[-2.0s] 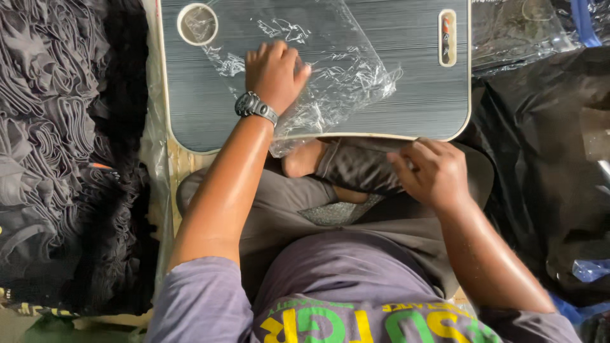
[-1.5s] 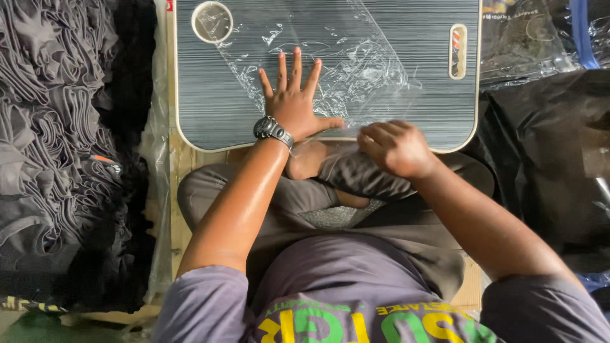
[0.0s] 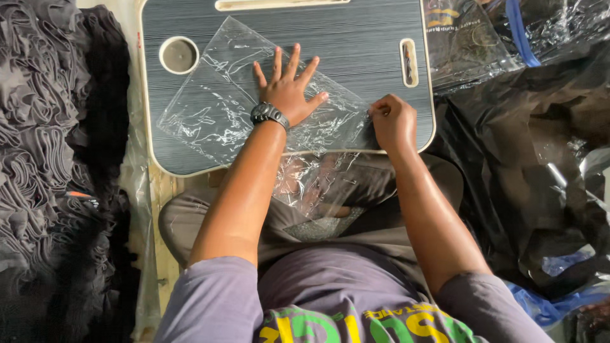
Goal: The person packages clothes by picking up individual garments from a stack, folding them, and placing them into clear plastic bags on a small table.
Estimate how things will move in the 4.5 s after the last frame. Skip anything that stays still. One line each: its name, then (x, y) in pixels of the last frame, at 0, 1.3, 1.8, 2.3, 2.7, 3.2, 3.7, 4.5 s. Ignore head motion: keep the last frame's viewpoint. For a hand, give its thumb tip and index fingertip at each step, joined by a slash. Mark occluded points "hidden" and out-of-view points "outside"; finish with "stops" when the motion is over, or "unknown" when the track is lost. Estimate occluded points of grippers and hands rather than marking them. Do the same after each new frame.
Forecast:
clear plastic bag: (272, 114) (279, 94) stops
black printed shirt: hidden outside outside outside (84, 308) (336, 236) (386, 236) (438, 180)
left hand: (328, 98)/(318, 63) outside unknown
right hand: (376, 116)/(374, 117) (293, 167)/(300, 163) (241, 175)/(246, 174) (172, 203)/(141, 170) (112, 318)/(71, 258) (341, 245)/(331, 225) (385, 272)/(407, 245) (440, 194)/(439, 178)

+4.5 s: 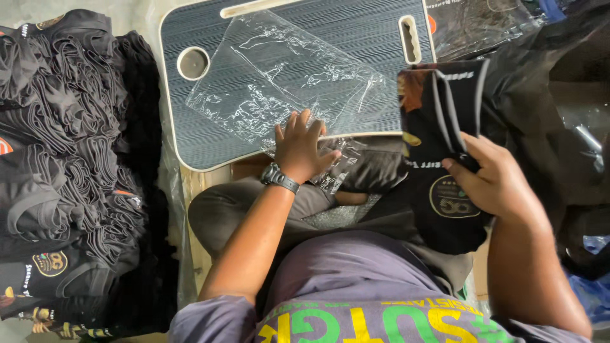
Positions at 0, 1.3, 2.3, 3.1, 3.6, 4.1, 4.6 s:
clear plastic bag: (286, 91) (350, 77) (337, 55) (313, 82) (315, 83) (314, 65) (302, 58)
black printed shirt: (443, 152) (343, 110) (327, 52) (300, 99) (308, 91) (307, 73) (300, 66)
left hand: (338, 158)/(321, 142) (263, 150)/(253, 91) (288, 134)/(287, 123) (243, 83)/(255, 93) (254, 94)/(251, 79) (254, 50)/(259, 56) (238, 91)/(229, 82)
right hand: (446, 167)/(444, 150) (348, 159)/(360, 132) (321, 83)/(289, 48) (287, 125)/(284, 107) (349, 88)/(335, 62) (340, 80)/(340, 57) (315, 145)/(323, 119)

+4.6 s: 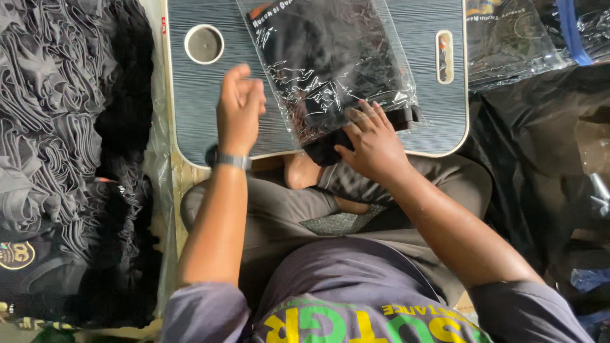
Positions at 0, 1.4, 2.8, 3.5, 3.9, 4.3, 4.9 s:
clear plastic bag: (329, 57) (326, 73) (323, 72) (325, 74) (326, 63) (326, 59) (333, 66)
black printed shirt: (332, 69) (323, 83) (321, 71) (325, 73) (326, 63) (326, 58) (334, 65)
left hand: (262, 89)/(249, 75) (289, 169)/(291, 169) (327, 162)/(335, 164) (285, 177)/(288, 150) (279, 148)/(279, 147) (277, 135)/(272, 139) (269, 128)/(268, 126)
right hand: (335, 156)/(347, 130) (334, 178)/(323, 133) (307, 141)/(309, 94) (385, 164)/(380, 132) (392, 138)/(392, 133) (388, 121)/(394, 119) (326, 160)/(324, 125)

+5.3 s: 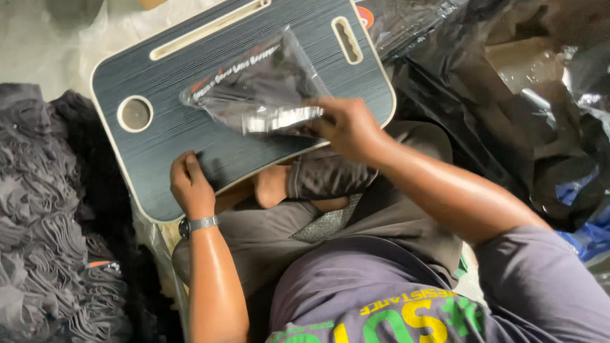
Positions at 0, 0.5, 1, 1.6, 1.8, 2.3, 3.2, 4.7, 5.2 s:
clear plastic bag: (262, 88) (333, 43) (380, 14) outside stops
black printed shirt: (262, 88) (337, 41) (384, 11) outside stops
clear plastic bag: hidden hidden hidden hidden hidden (584, 33) (200, 122) (209, 120) (210, 115)
left hand: (190, 162)/(193, 158) (205, 164)/(204, 161) (214, 164)/(209, 159) (213, 166)/(207, 161) (214, 166)/(209, 161) (215, 165)/(209, 159) (238, 184)/(230, 182) (242, 134)/(223, 101) (242, 132)/(224, 100)

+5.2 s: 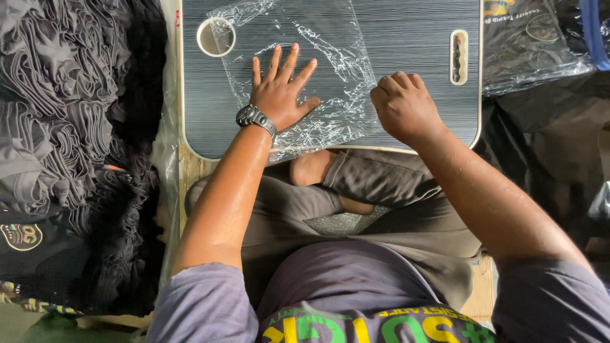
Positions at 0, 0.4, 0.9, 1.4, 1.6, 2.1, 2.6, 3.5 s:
clear plastic bag: (297, 74) (296, 70) (305, 74) (306, 71) (299, 60) (294, 60) stops
left hand: (322, 105)/(316, 65) (320, 104)/(315, 65) (322, 102)/(315, 63) (282, 84)/(289, 72) (288, 106)/(287, 89) (292, 109)/(287, 89) (293, 106)/(287, 86) (337, 149)/(313, 100)
right hand: (378, 103)/(381, 105) (382, 107)/(374, 105) (379, 165)/(373, 159) (409, 128)/(401, 123) (400, 119)/(395, 107) (354, 104)/(335, 79) (373, 120)/(372, 125) (311, 101)/(313, 65)

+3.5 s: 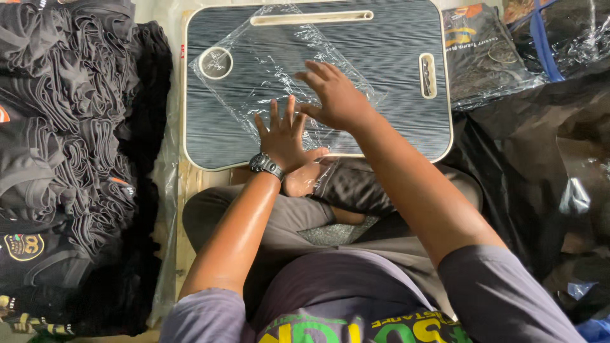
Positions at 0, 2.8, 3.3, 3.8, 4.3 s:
clear plastic bag: (286, 81) (299, 64) stops
black printed shirt: hidden outside outside (266, 162) (310, 183)
left hand: (328, 158)/(305, 115) outside outside (253, 183)/(159, 111) (315, 219)/(296, 198)

